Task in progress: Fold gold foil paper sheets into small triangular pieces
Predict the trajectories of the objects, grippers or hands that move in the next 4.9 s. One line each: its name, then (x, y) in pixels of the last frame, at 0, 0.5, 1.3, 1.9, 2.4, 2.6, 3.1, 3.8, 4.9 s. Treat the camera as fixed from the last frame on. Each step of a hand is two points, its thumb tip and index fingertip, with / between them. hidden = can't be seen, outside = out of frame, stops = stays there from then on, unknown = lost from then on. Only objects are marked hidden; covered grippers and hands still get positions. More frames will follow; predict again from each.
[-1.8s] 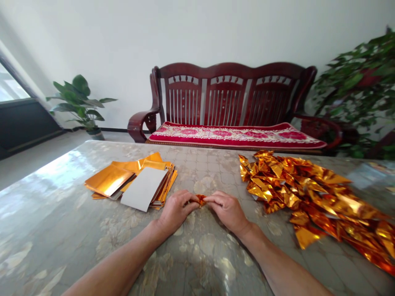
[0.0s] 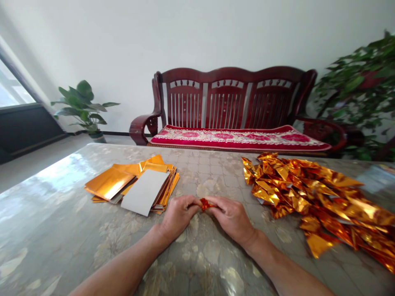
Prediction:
left hand: (199, 206)/(202, 208) (202, 206)/(202, 211) (200, 208)/(198, 215) (198, 211)/(199, 217) (196, 215)/(198, 220) (197, 212)/(198, 218) (198, 204)/(200, 207) (197, 206)/(200, 197) (198, 210)/(205, 207)
right hand: (211, 207)/(203, 199) (213, 205)/(208, 204) (213, 208)/(205, 206) (211, 208)/(206, 210) (210, 211)/(205, 214) (209, 210)/(204, 212) (215, 204)/(209, 193) (216, 201)/(210, 194) (212, 206)/(203, 200)

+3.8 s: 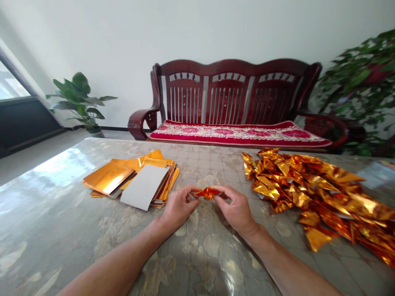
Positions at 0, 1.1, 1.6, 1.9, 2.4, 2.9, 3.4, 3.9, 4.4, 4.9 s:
folded gold foil piece: (208, 193) (202, 203) (206, 206) (208, 206) (207, 199) (207, 198) (208, 200) (205, 207) (203, 208) (201, 217)
left hand: (197, 200)/(200, 192) (198, 204)/(205, 202) (197, 192)/(202, 192) (207, 195)/(205, 194) (204, 192)/(201, 188) (205, 193)/(200, 189) (206, 193)/(204, 192) (203, 196)/(204, 199) (203, 193)/(201, 202) (211, 204)/(212, 211)
right hand: (216, 195)/(211, 189) (212, 200)/(203, 195) (215, 195)/(206, 195) (217, 197)/(207, 194) (215, 197)/(211, 196) (213, 199)/(206, 199) (214, 197)/(208, 199) (209, 204)/(206, 206) (215, 201)/(205, 198) (209, 200)/(204, 202)

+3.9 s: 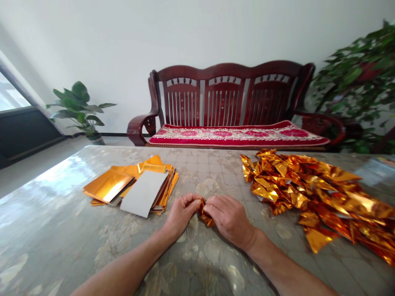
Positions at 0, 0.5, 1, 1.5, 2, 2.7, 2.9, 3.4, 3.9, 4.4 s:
folded gold foil piece: (204, 211) (202, 213) (200, 222) (205, 199) (205, 200) (205, 201) (203, 199) (206, 201) (204, 201) (204, 204)
left hand: (202, 200)/(203, 204) (201, 198)/(200, 207) (209, 209)/(211, 216) (194, 200)/(195, 197) (204, 205)/(201, 202) (204, 204)/(202, 204) (200, 206)/(199, 195) (199, 207)/(203, 208) stops
right hand: (208, 209)/(205, 211) (213, 206)/(204, 203) (207, 205)/(203, 207) (219, 192)/(217, 197) (217, 196)/(215, 201) (217, 196)/(214, 200) (218, 194)/(215, 199) (219, 195)/(215, 197) (218, 203)/(211, 204) (213, 206)/(206, 208)

